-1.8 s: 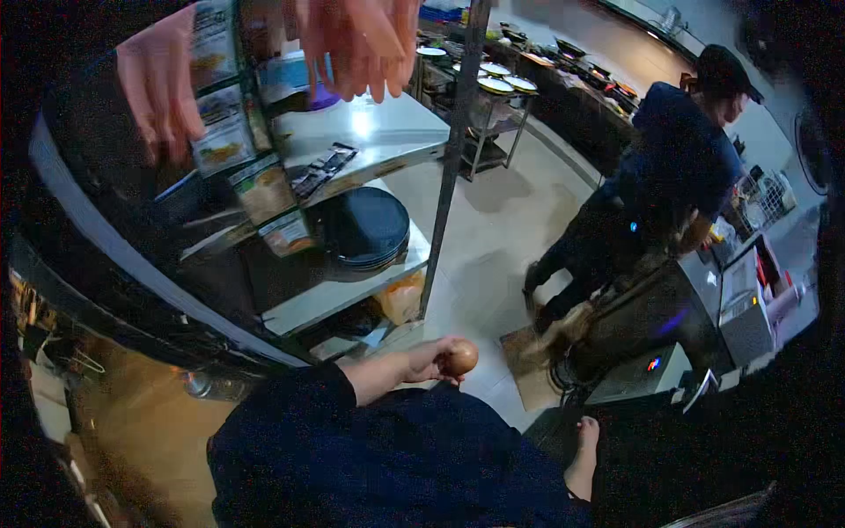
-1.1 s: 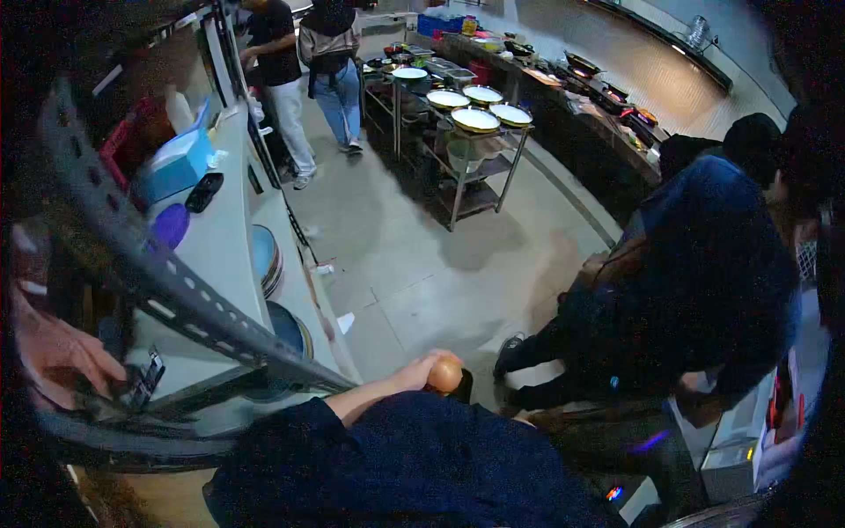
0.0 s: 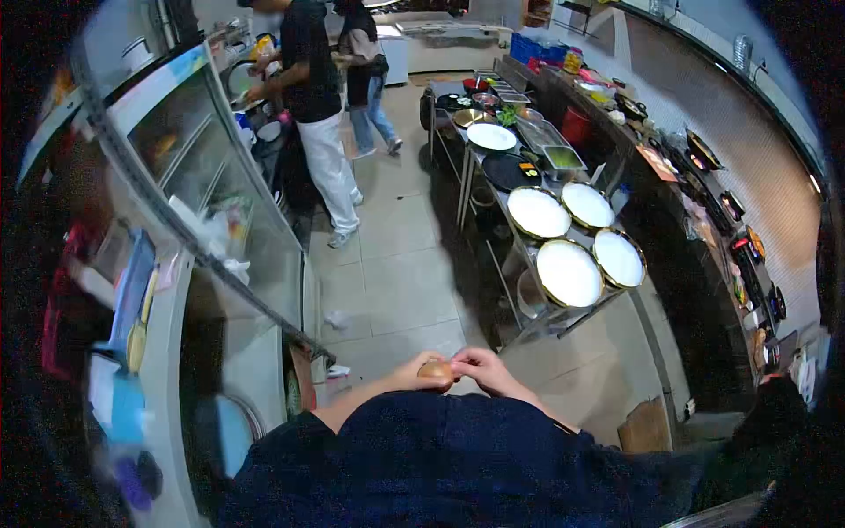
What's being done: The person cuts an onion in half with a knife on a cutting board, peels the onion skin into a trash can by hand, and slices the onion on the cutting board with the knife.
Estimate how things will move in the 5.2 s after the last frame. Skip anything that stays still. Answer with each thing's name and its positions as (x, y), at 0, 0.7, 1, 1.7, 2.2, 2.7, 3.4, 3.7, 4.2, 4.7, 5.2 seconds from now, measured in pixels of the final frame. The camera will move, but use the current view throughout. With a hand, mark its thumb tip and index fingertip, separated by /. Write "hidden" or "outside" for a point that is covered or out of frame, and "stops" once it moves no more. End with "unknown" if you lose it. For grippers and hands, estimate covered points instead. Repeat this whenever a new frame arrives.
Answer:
onion: (436, 374) (404, 149) (380, 116) (393, 73) (373, 59) (338, 54) (317, 59) stops
kitchen knife: hidden hidden hidden (304, 72) (304, 72) (304, 72) (313, 63) stops
left hand: (443, 379)/(445, 360) (412, 153)/(410, 153) (382, 114)/(383, 118) (396, 73)/(398, 77) (375, 60)/(377, 64) (342, 52)/(338, 54) (321, 57)/(313, 60) stops
right hand: (452, 370)/(447, 363) (421, 143)/(415, 141) (391, 112)/(388, 110) (398, 67)/(398, 66) (375, 56)/(375, 55) (336, 57)/(333, 58) (320, 59)/(316, 60) (324, 59)/(321, 59) (326, 53)/(326, 54) stops

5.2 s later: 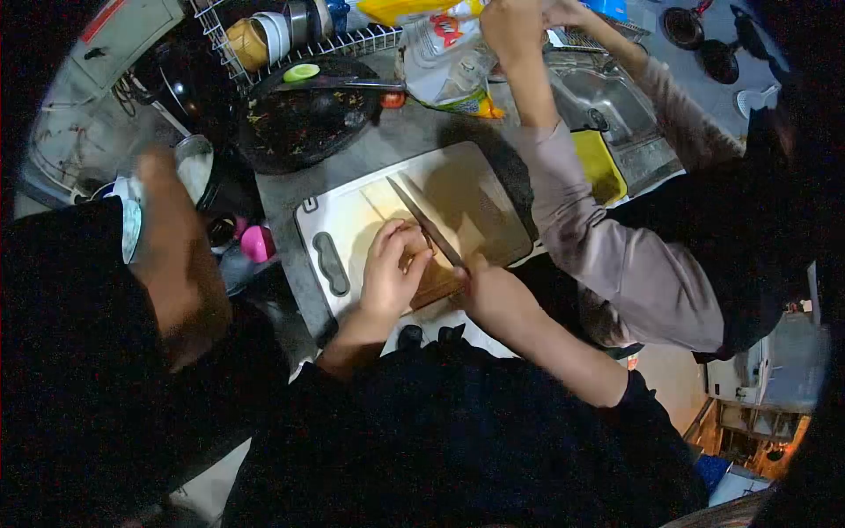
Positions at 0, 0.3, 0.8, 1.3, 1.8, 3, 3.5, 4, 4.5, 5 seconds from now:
onion: (412, 244) (409, 246) (406, 245) (405, 244) (408, 245) (425, 255) (424, 260) (433, 257) (426, 262) (424, 295)
onion half with skin: hidden hidden hidden hidden hidden hidden (402, 283) (399, 293) (401, 308) (386, 305)
kitchen knife: (432, 232) (433, 237) (431, 237) (427, 244) (426, 251) (432, 272) (408, 253) (460, 234) (421, 258) (439, 220)
left hand: (427, 252)/(417, 231) (423, 250)/(411, 230) (422, 248)/(410, 227) (419, 253)/(408, 236) (408, 249)/(401, 233) (428, 238)/(411, 212) (418, 288)/(395, 259) (413, 300)/(388, 272) (414, 320)/(394, 285) (389, 316)/(379, 281)
right hand: (458, 277)/(474, 278) (461, 279)/(476, 287) (460, 277)/(473, 282) (451, 279)/(466, 283) (449, 279)/(464, 282) (452, 295)/(457, 288) (433, 296)/(449, 289) (463, 278)/(474, 265) (451, 304)/(460, 293) (470, 266)/(472, 243)

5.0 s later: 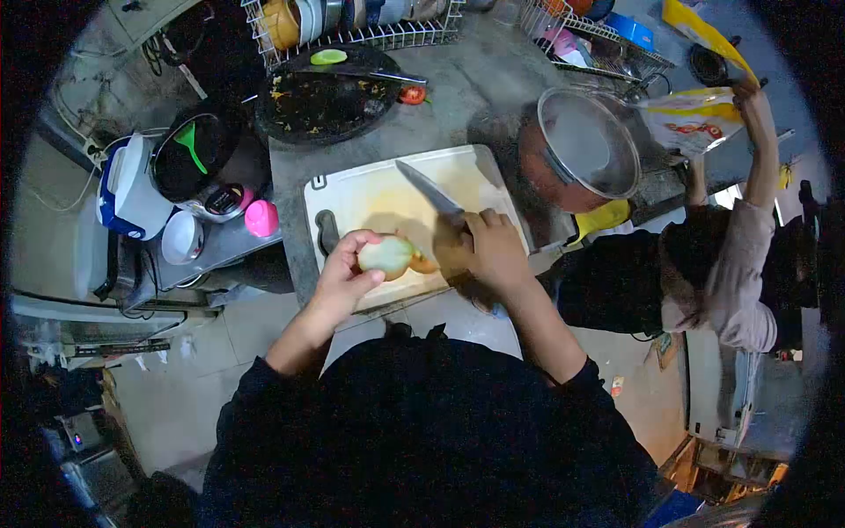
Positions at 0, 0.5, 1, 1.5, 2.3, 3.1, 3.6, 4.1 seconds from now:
onion: (421, 260) (432, 259) (499, 254) (413, 225) (525, 335) outside outside outside
onion half with skin: (384, 256) (388, 262) (312, 272) (342, 192) (402, 234) hidden hidden hidden
left hand: (384, 278)/(377, 243) (395, 275)/(400, 237) (348, 298)/(348, 245) (363, 206)/(353, 164) (538, 304)/(555, 322) (561, 522)/outside outside outside
right hand: (469, 239)/(472, 217) (419, 283)/(421, 232) (520, 277)/(481, 233) (388, 257)/(409, 197) (526, 365)/(542, 346) outside outside outside

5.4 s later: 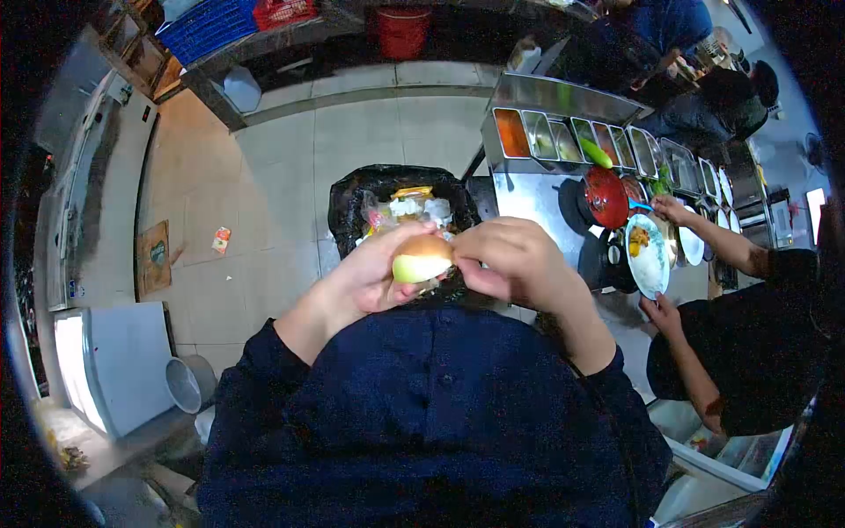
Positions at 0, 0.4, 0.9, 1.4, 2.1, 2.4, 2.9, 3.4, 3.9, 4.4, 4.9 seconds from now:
onion: (422, 259) (438, 248) (444, 265) (403, 243) (394, 236) (397, 246) (360, 225) (386, 241) (349, 215) (378, 224) (432, 445)
brown onion skin: hidden hidden (465, 235) (441, 207) (397, 219) (421, 200) (452, 170) (400, 211) (429, 198) hidden hidden
left hand: (426, 217)/(445, 244) (422, 213)/(455, 239) (452, 291)/(463, 247) (397, 235)/(412, 222) (401, 244)/(404, 217) (402, 271)/(406, 222) (365, 232)/(365, 210) (388, 244)/(396, 227) (334, 211)/(357, 202) (376, 240)/(372, 211) (457, 452)/(413, 458)
right hand: (465, 268)/(462, 256) (473, 250)/(477, 240) (485, 213)/(490, 211) (466, 189)/(465, 184) (408, 219)/(413, 215) (437, 180)/(434, 180) (478, 173)/(474, 171) (395, 222)/(383, 199) (442, 197)/(435, 195) (422, 209)/(418, 191) (428, 428)/(412, 425)

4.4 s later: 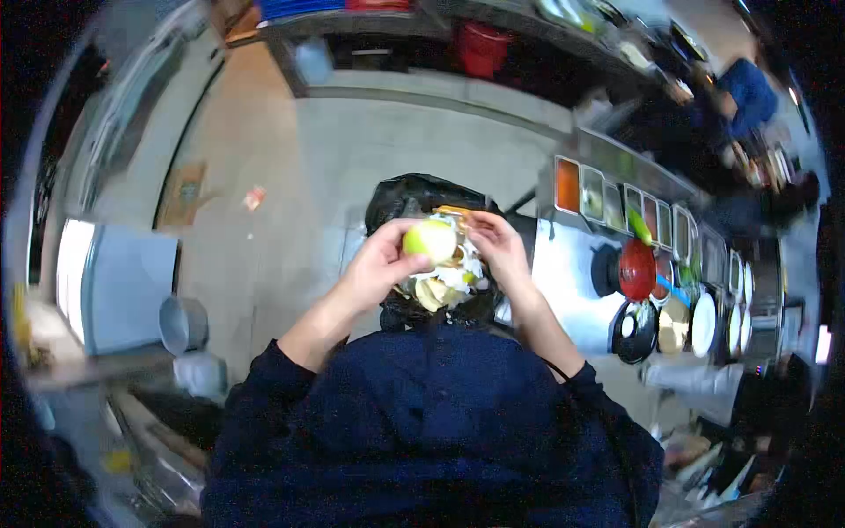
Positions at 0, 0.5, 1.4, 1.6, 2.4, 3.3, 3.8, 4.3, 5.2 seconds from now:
onion: (429, 242) (410, 461) outside outside stops
left hand: (423, 257)/(426, 227) (433, 474)/(388, 469) outside outside outside outside outside stops
right hand: (470, 237)/(471, 217) (411, 444)/(397, 437) outside outside outside outside outside outside outside

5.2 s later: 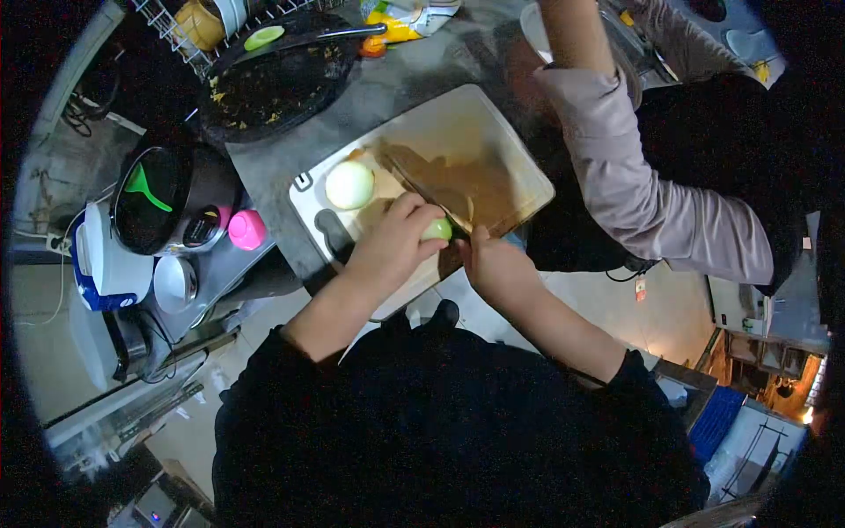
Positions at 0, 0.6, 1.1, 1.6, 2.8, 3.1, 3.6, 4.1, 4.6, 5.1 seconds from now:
onion: (434, 230) (403, 212) (418, 219) (434, 215) stops
kitchen knife: (433, 202) (463, 145) (470, 156) (470, 156) (464, 210) (459, 211) (442, 197) (450, 201) (445, 199) (450, 192)
left hand: (438, 245)/(437, 217) (409, 225)/(408, 192) (417, 238)/(422, 205) (433, 231)/(431, 198) (436, 231)/(436, 200) stops
right hand: (463, 245)/(482, 245) (488, 193)/(493, 166) (473, 230)/(483, 208) (603, 379)/(606, 375) (504, 263)/(516, 258) (503, 267)/(514, 263) (476, 247)/(491, 246) (488, 257)/(508, 258) (478, 255)/(496, 255) (482, 244)/(498, 243)

